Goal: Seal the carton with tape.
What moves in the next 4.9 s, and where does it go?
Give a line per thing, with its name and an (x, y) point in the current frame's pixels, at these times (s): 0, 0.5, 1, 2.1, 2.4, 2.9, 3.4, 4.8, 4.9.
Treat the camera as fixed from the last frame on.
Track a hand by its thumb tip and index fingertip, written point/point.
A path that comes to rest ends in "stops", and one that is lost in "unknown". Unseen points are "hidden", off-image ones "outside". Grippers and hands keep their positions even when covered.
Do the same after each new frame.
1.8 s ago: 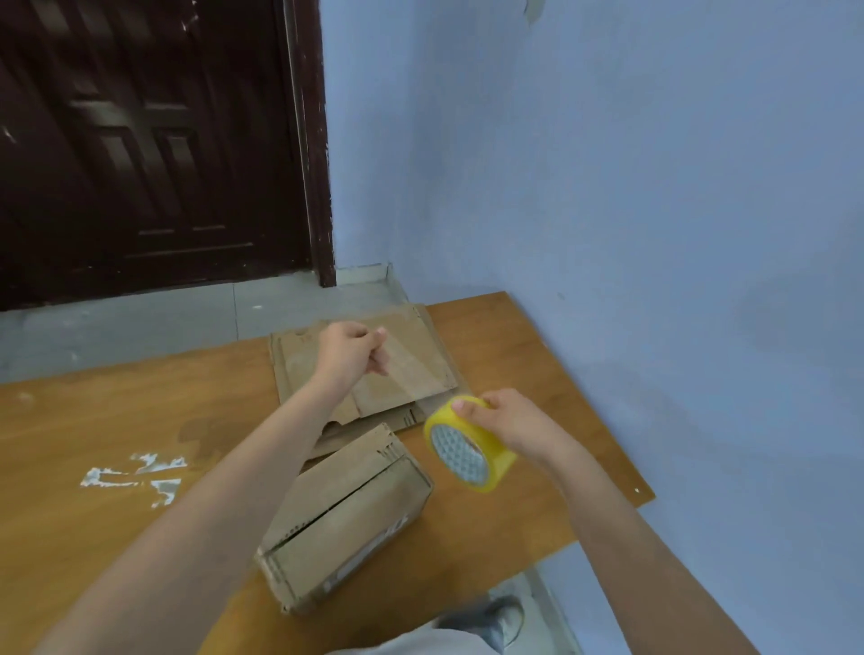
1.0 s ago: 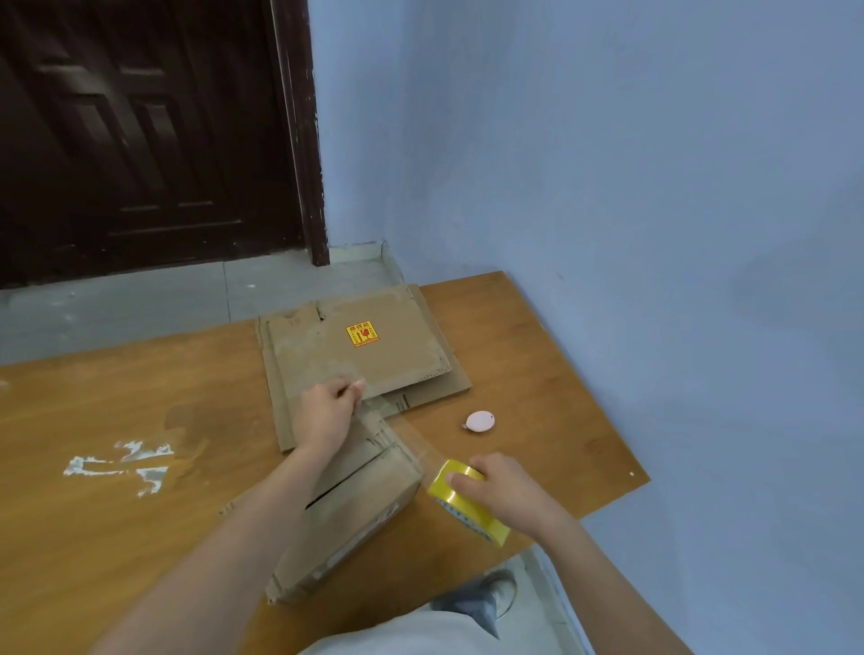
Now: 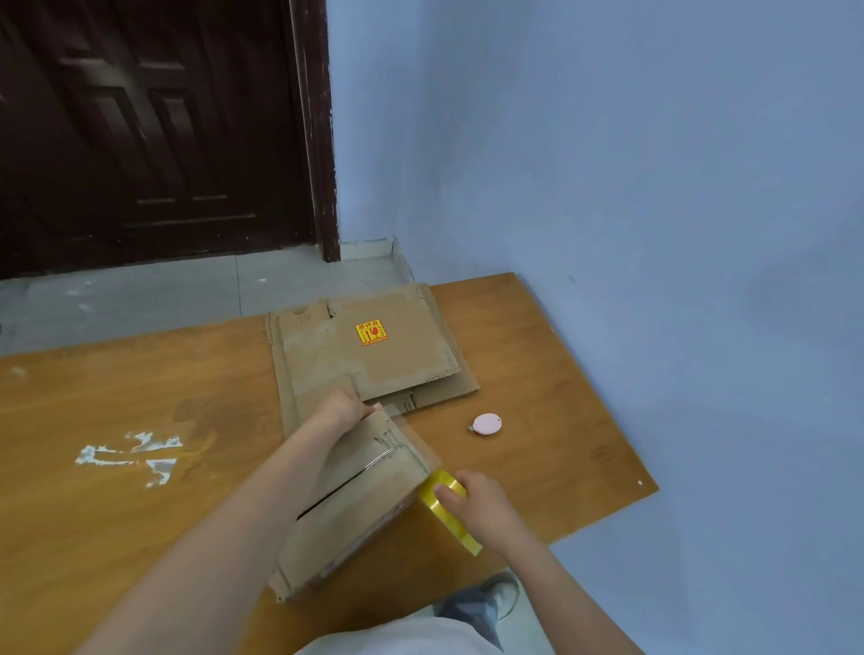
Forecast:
small brown cardboard carton: (351, 502) (356, 504) (284, 488) (293, 474) (293, 471) (299, 468) (292, 475) stops
yellow roll of packing tape: (450, 512) (444, 515) (406, 513) (421, 537) (429, 535) (431, 530) (432, 543) stops
small pink oval cutter: (486, 424) (486, 424) (486, 424) (486, 424) (486, 424) (487, 432) (426, 490) (467, 482) (468, 483)
left hand: (380, 403)/(357, 418) (364, 406)/(360, 416) (379, 464)/(366, 433) (381, 454)/(379, 448) (414, 497)/(372, 449) (419, 496)/(371, 444) (408, 497)/(372, 443) (422, 500)/(375, 445) (422, 504)/(375, 445)
right hand: (431, 481)/(452, 488) (428, 483)/(445, 494) (400, 499)/(396, 509) (413, 514)/(428, 536) (422, 501)/(416, 509) (490, 438)/(487, 420) (410, 507)/(417, 482) (416, 483)/(418, 479) (415, 494)/(408, 494)

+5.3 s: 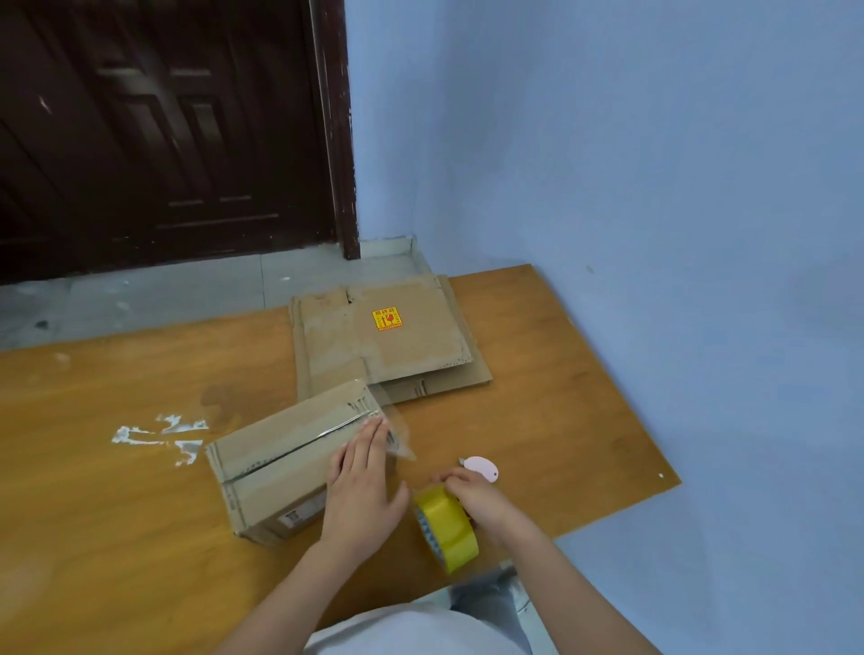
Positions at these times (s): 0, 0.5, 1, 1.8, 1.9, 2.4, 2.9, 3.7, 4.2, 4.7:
yellow roll of packing tape: (445, 529) (531, 409) (527, 422) stops
left hand: (407, 483)/(387, 431) (377, 439)/(373, 392) (381, 435)/(372, 391) (377, 437)/(371, 393) (377, 437)/(371, 393) (374, 431)/(371, 392) (374, 432)/(372, 392) (396, 422)/(372, 390) (396, 425)/(370, 393) (398, 433)/(371, 395)
right hand: (445, 483)/(429, 482) (525, 406)/(524, 382) (413, 473)/(409, 435) (396, 468)/(398, 463) (402, 466)/(402, 467) (406, 458)/(399, 460) (407, 454)/(402, 439) (405, 466)/(397, 471) (403, 472)/(397, 474) (423, 490)/(406, 498)

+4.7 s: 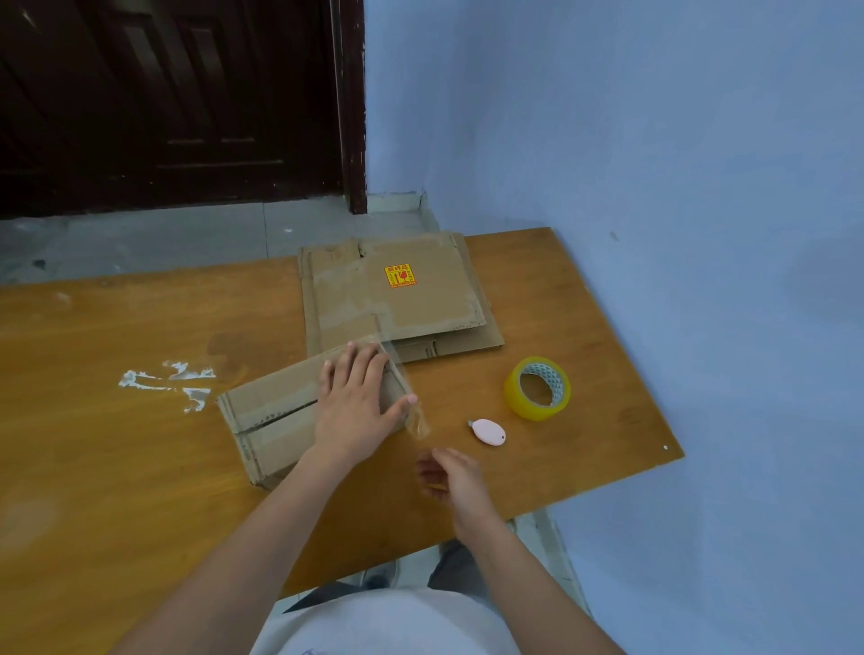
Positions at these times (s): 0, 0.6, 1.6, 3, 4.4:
left hand: (413, 392)/(385, 352) (415, 429)/(406, 463) (416, 452)/(405, 462) (386, 361)/(380, 331) (386, 362)/(380, 328)
right hand: (433, 449)/(416, 456) (417, 403)/(409, 413) (423, 429)/(421, 424) (437, 428)/(433, 428) (403, 410)/(412, 425)

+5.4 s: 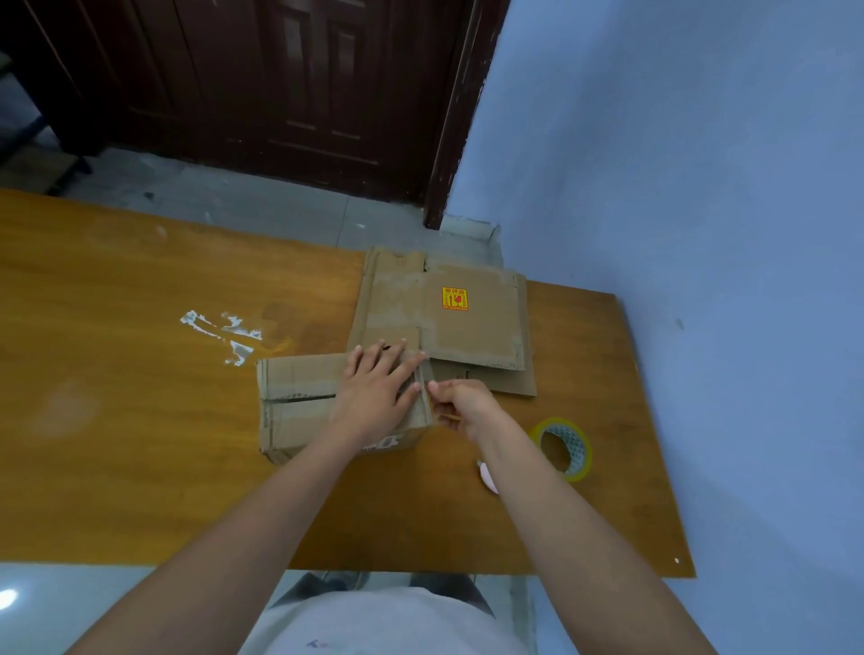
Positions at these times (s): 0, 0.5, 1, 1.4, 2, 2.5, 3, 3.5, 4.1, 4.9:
left hand: (421, 376)/(423, 344) (419, 377)/(413, 330) (419, 376)/(403, 323) (419, 377)/(402, 325) (421, 378)/(403, 327) (424, 378)/(405, 328) (424, 379)/(402, 330) (427, 378)/(405, 331) (424, 379)/(406, 331) (401, 430)/(420, 374)
right hand: (427, 390)/(427, 392) (418, 390)/(416, 405) (424, 368)/(425, 368) (420, 356)/(409, 339) (421, 347)/(418, 355) (442, 387)/(415, 370) (435, 428)/(429, 391) (450, 461)/(446, 444) (424, 414)/(434, 389) (434, 388)/(435, 399)

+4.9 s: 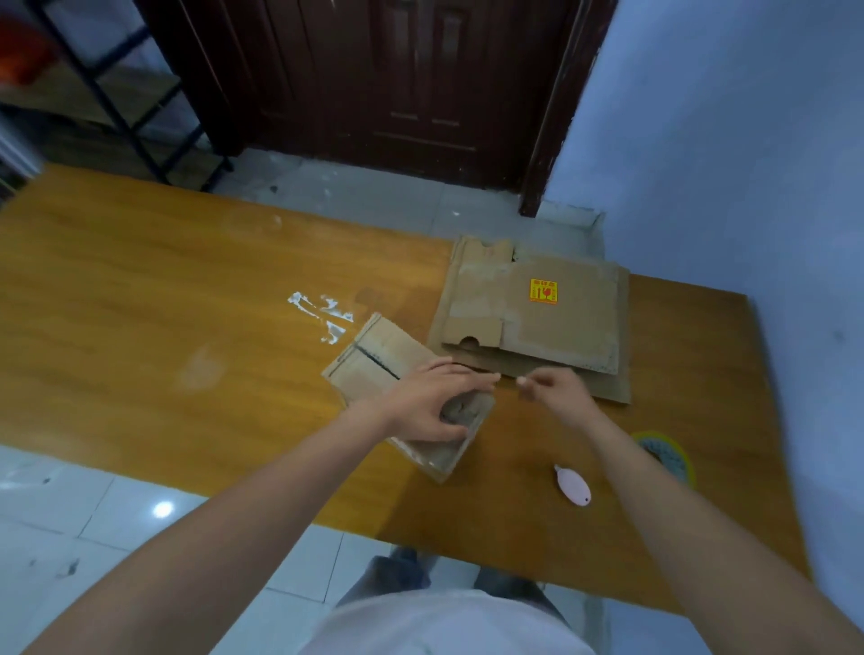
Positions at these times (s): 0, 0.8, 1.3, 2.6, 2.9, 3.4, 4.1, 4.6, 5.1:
small brown cardboard carton: (408, 394) (426, 410) (440, 413) (474, 385) stops
yellow roll of packing tape: (661, 461) (661, 461) (661, 461) (679, 472) (681, 478) (769, 407) (670, 354) (614, 302) (597, 445)
left hand: (474, 422)/(497, 368) (423, 352)/(407, 340) (514, 377)/(486, 365) (592, 366)/(572, 350) (664, 406)/(649, 381) (734, 340)/(714, 317) (657, 285)/(643, 286) (565, 270)/(577, 285) (549, 283)/(541, 292)
right hand: (512, 383)/(512, 395) (443, 430)/(440, 435) (463, 462)/(453, 466) (618, 455)/(612, 463) (652, 435)/(645, 436) (718, 320)/(716, 330) (697, 266)/(698, 237) (637, 326)/(618, 326) (600, 369)/(631, 413)

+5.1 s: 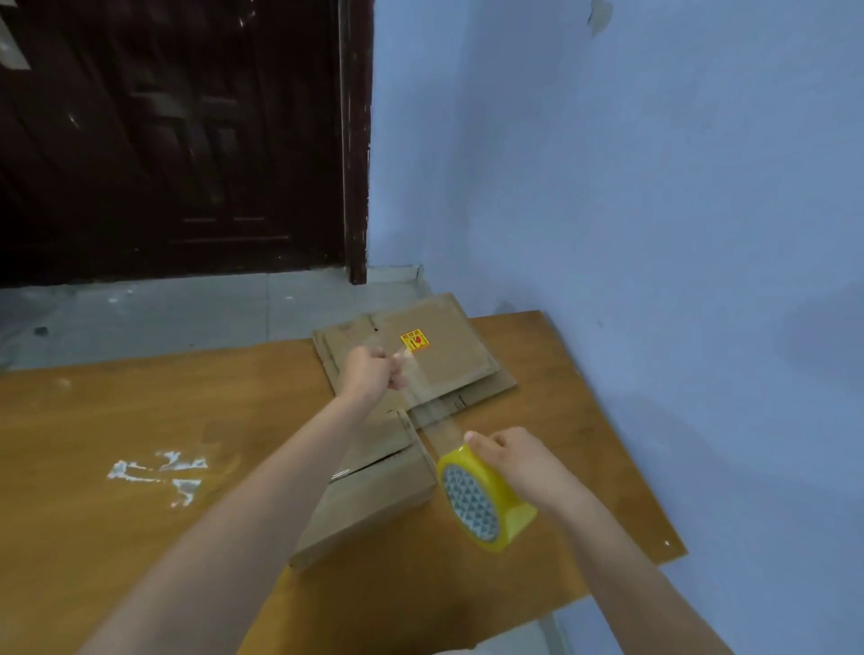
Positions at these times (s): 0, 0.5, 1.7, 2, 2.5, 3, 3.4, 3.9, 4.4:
small brown cardboard carton: (365, 486) (365, 486) (365, 486) (365, 486) (363, 489) (260, 506) (243, 518) (260, 500) (263, 505)
yellow roll of packing tape: (485, 497) (464, 514) (459, 511) (458, 509) (451, 528) (370, 539) (358, 533) (370, 515) (383, 539)
left hand: (398, 361)/(395, 371) (393, 385)/(393, 405) (390, 387)/(390, 408) (392, 405)/(377, 408) (362, 410)/(359, 410) (325, 469)/(314, 454) (321, 486)/(311, 438) (327, 477)/(309, 435) (340, 468)/(308, 446)
right hand: (463, 428)/(498, 455) (454, 485)/(470, 508) (449, 482)/(452, 505) (444, 483)/(445, 486) (435, 490)/(441, 491) (359, 502)/(361, 521) (358, 521)/(353, 524) (357, 506)/(362, 529) (372, 529)/(364, 539)

